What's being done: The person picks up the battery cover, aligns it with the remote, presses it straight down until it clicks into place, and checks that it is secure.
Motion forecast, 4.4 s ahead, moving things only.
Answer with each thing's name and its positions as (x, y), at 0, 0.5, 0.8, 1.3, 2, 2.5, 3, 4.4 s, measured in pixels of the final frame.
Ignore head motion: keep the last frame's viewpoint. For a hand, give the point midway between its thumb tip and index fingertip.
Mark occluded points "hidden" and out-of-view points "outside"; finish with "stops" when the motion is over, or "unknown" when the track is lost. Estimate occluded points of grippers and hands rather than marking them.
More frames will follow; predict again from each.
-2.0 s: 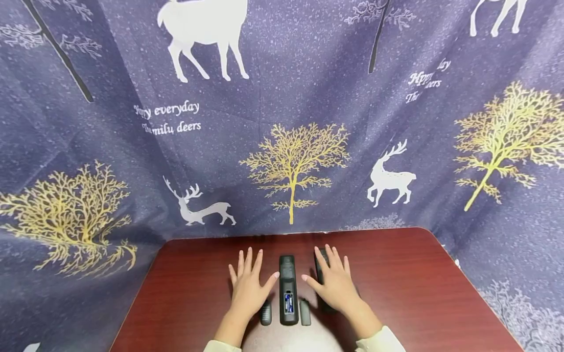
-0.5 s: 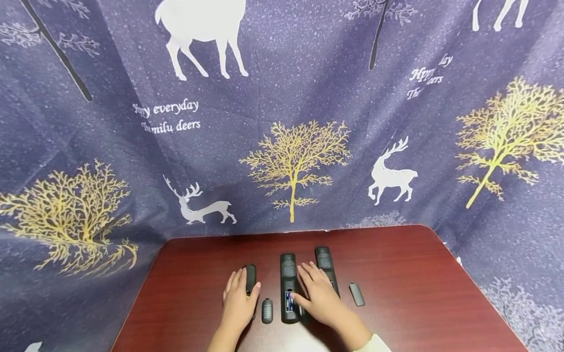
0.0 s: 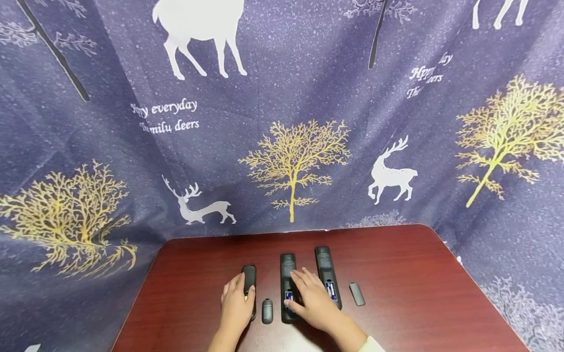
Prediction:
right hand: (287, 289) (280, 297) (276, 301) (270, 307) (268, 306) (265, 308) (265, 312) (267, 306)

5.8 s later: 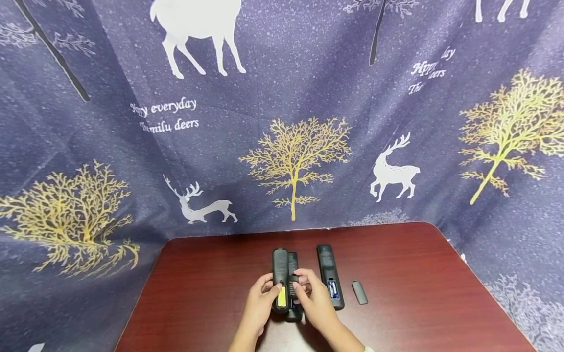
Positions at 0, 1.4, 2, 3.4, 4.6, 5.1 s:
small black remote with yellow batteries: (280, 281) (292, 277) stops
left hand: (277, 280) (287, 285) (287, 282) (286, 282) (289, 283) (292, 288)

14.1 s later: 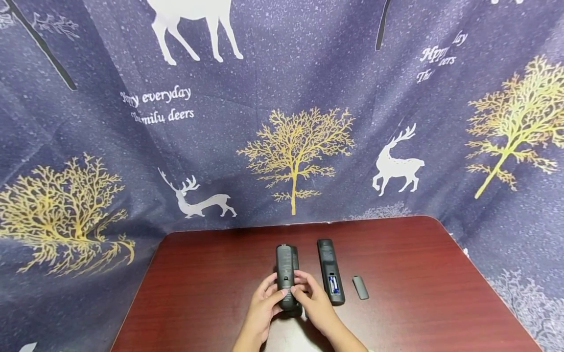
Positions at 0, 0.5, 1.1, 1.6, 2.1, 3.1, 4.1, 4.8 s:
small black remote with yellow batteries: (285, 278) (278, 276) (271, 277) (266, 278) (261, 280) stops
rounded ribbed battery cover: (286, 292) (279, 290) (272, 290) (266, 291) (262, 293) hidden (258, 295) (257, 295)
left hand: (282, 283) (274, 281) (267, 282) (260, 282) (258, 284) (255, 283) (251, 287) (249, 285)
right hand: (291, 281) (284, 286) (278, 290) (270, 293) (265, 294) (260, 296) stops

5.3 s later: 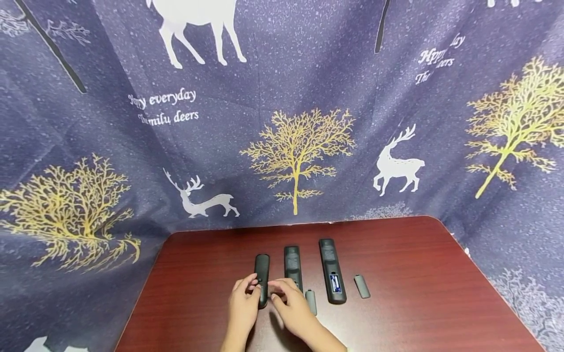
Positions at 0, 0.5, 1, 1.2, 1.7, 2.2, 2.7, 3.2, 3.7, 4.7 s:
left hand: (255, 282) (265, 283) (275, 286) (277, 287) (281, 291) (284, 292) stops
right hand: (269, 290) (282, 290) (297, 290) (303, 293) (309, 298) (307, 298) (306, 298) (304, 298) (303, 298) (303, 291)

